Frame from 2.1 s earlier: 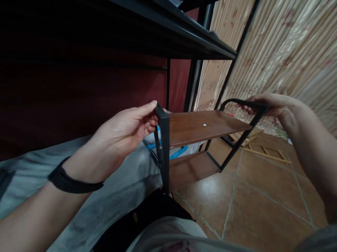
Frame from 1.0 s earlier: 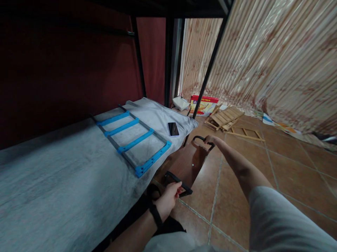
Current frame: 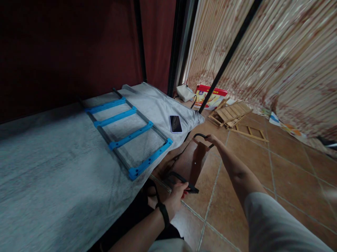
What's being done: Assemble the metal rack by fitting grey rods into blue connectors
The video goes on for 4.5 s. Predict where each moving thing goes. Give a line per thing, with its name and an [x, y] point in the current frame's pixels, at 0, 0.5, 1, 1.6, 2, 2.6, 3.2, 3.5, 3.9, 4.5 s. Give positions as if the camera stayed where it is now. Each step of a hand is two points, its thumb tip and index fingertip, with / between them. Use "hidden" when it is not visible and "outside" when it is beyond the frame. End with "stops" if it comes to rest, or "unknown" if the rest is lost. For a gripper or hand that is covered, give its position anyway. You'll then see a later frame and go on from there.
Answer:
small wooden shelf with black metal frame: [189, 165] [189, 165] [187, 165] [188, 164] [188, 163] [185, 171] [185, 172] [182, 170] stops
left hand: [189, 183]/[187, 187] [185, 189]/[183, 188] [160, 195]/[160, 196] [143, 203]/[145, 198] [148, 199]/[150, 198] [170, 200]/[176, 185] [166, 201]/[172, 183] [154, 203]/[159, 194] [119, 193]/[122, 187] [101, 190]/[106, 185]
right hand: [202, 138]/[204, 139] [203, 141]/[205, 134] [203, 143]/[205, 137] [207, 143]/[210, 136] [206, 144]/[208, 138] [205, 149]/[205, 145] [204, 150]/[207, 141] [206, 148]/[209, 140] [181, 150]/[179, 142] [161, 136]/[160, 134]

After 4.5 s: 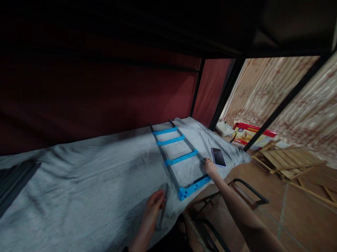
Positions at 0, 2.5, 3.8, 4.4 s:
ladder-shaped side frame with blue connectors: [178, 153] [84, 202] stops
grey metal rod: hidden hidden outside [46, 145]
left hand: [163, 195]/[163, 193] outside outside [79, 177]/[71, 190]
right hand: [206, 164]/[204, 162] [117, 223]/[117, 211] [118, 221]/[118, 211] [118, 220]/[117, 210]

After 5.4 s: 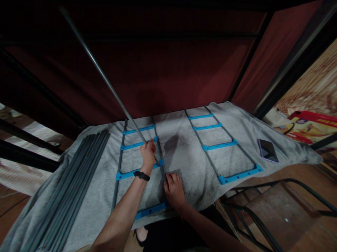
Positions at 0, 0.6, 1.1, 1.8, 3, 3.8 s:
grey metal rod: [121, 105] [118, 106] [130, 103] [144, 104] [141, 99] [141, 99]
left hand: [154, 140]/[150, 150] [156, 144]/[152, 155] [161, 148]/[157, 158] [164, 151]/[159, 160] [132, 162]/[133, 156] [83, 191]/[84, 187]

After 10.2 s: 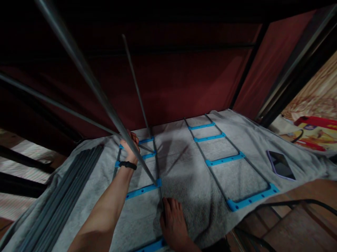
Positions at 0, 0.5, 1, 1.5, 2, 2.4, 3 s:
grey metal rod: [84, 118] [96, 104] [96, 104] [126, 93] [130, 92] [138, 100] [154, 159]
left hand: [127, 130]/[132, 136] [135, 128]/[138, 135] [135, 128]/[139, 135] [148, 123]/[149, 131] [149, 123]/[149, 131] [152, 124]/[151, 131] unknown

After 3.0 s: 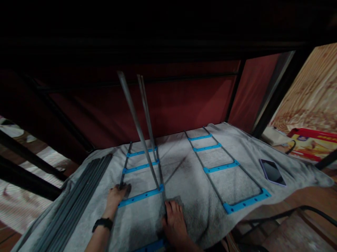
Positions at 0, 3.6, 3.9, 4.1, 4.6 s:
ladder-shaped side frame with blue connectors: [140, 185] hidden [88, 203] stops
grey metal rod: [141, 137] [141, 137] [141, 137] [163, 194] [165, 193]
right hand: [168, 217]/[165, 203] [222, 197]/[220, 189] [202, 190]/[197, 183] [186, 187]/[181, 183] [175, 193]/[173, 192]

